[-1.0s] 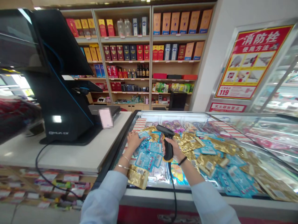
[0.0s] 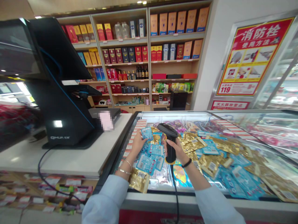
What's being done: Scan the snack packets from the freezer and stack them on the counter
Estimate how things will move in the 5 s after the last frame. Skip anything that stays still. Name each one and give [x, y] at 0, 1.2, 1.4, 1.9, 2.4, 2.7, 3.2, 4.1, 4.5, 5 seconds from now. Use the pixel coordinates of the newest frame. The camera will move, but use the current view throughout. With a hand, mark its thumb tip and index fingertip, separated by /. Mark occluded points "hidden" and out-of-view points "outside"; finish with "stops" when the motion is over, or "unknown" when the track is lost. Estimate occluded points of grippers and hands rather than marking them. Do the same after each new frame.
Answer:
black and yellow barcode scanner: [170, 142] [165, 147] [165, 147] [165, 147] [174, 145] [203, 143] [285, 153] [270, 165] [285, 159] [187, 139]
blue snack packet: [147, 134] [142, 129] [142, 129] [143, 130] [138, 129] [158, 128] [215, 130] [219, 141] stops
left hand: [147, 139]/[143, 130] [142, 135]/[135, 124] [142, 135]/[134, 123] [142, 135]/[135, 123] [139, 134]/[131, 126] [159, 132]/[151, 123] [216, 134]/[201, 125] [216, 146]/[216, 142] [197, 115]/[197, 115] [141, 120]/[143, 121]
right hand: [166, 140]/[165, 140] [160, 147]/[161, 145] [160, 147]/[161, 146] [160, 146]/[160, 146] [171, 144]/[169, 146] [199, 140]/[197, 142] [281, 149]/[269, 148] [269, 160]/[257, 159] [284, 155]/[270, 153] [185, 135]/[182, 141]

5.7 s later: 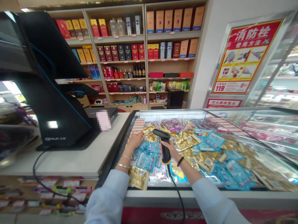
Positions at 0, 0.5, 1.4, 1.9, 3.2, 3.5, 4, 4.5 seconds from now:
black and yellow barcode scanner: [164, 144] [165, 143] [169, 142] [166, 146] [166, 146] [168, 144] [225, 141] [267, 153]
gold snack packet: [149, 130] [144, 131] [143, 130] hidden [140, 124] [139, 127] [186, 128] [214, 133]
left hand: [144, 137]/[145, 132] [136, 133]/[135, 132] [140, 129]/[138, 127] unknown
right hand: [161, 141]/[160, 142] [162, 141]/[161, 141] [166, 141]/[163, 140] [162, 146]/[161, 143] [162, 146]/[162, 143] [166, 143]/[164, 143] [223, 138]/[216, 138] [267, 150]/[256, 148]

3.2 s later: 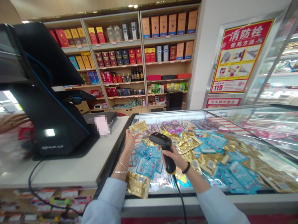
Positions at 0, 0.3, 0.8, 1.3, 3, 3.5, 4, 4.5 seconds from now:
black and yellow barcode scanner: [166, 150] [168, 148] [226, 142] [270, 153] [239, 145] [177, 137] [171, 144] [168, 149]
gold snack packet: [139, 128] [138, 131] [185, 130] [215, 134] [216, 138] hidden hidden hidden
blue snack packet: hidden hidden hidden hidden [144, 153] [142, 147] [143, 136] [140, 132]
left hand: [132, 129]/[131, 131] [132, 133]/[130, 133] [178, 130]/[176, 128] [209, 136]/[204, 127] unknown
right hand: [162, 151]/[162, 147] [165, 147]/[164, 147] [224, 139]/[217, 139] [270, 150]/[259, 148] [240, 144]/[228, 141] [174, 135]/[173, 136] [167, 143]/[168, 146] [163, 151]/[162, 149]

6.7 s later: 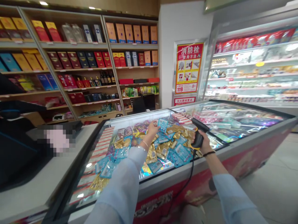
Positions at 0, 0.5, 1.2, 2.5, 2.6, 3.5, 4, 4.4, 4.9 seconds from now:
black and yellow barcode scanner: [199, 133] [201, 137] [202, 137] [131, 145] [130, 146] stops
blue snack packet: [162, 124] [169, 129] hidden [165, 130] stops
gold snack packet: [122, 144] [122, 144] [122, 144] [122, 144] [122, 144] [120, 145] [118, 146] [106, 138] [103, 137]
left hand: [161, 127]/[157, 121] [168, 128]/[168, 129] unknown
right hand: [197, 130]/[194, 131] [200, 134]/[197, 135] [201, 134]/[198, 135] [126, 142]/[130, 144] [126, 143]/[129, 145] [124, 145]/[128, 146] stops

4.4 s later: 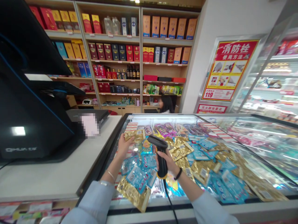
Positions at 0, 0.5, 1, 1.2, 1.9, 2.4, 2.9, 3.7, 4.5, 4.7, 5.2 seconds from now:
black and yellow barcode scanner: [161, 154] [162, 155] [162, 154] [169, 154] [259, 163] [260, 169] [260, 170] [188, 147] [150, 153] [150, 153] [153, 154]
gold snack packet: [134, 135] [131, 134] [131, 135] [132, 136] [195, 134] [209, 143] [217, 146] [211, 145] stops
blue snack packet: hidden hidden [149, 161] [149, 161] [149, 161] [149, 161] [149, 161] [148, 150] [131, 133] [128, 132] [133, 133]
left hand: [135, 136]/[129, 135] [132, 135]/[126, 134] [131, 135]/[124, 134] [133, 135]/[127, 134] [196, 133]/[191, 128] [206, 142]/[200, 135] [210, 141]/[202, 140] [148, 165]/[149, 146] [136, 137]/[133, 135] [133, 134]/[133, 135] [137, 136]/[135, 135]
right hand: [157, 151]/[159, 153] [158, 152]/[158, 153] [158, 151]/[158, 152] [167, 150]/[165, 150] [257, 161]/[246, 159] [260, 166]/[250, 164] [259, 167]/[248, 164] [189, 144]/[185, 146] [147, 150]/[147, 151] [147, 151]/[147, 153] [150, 151]/[149, 153]

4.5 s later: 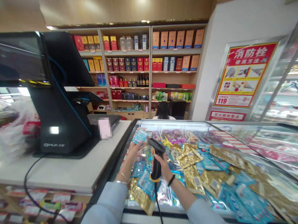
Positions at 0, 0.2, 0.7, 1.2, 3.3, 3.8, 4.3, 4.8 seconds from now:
blue snack packet: [140, 137] [137, 136] [142, 137] [140, 137] [142, 142] [140, 142] stops

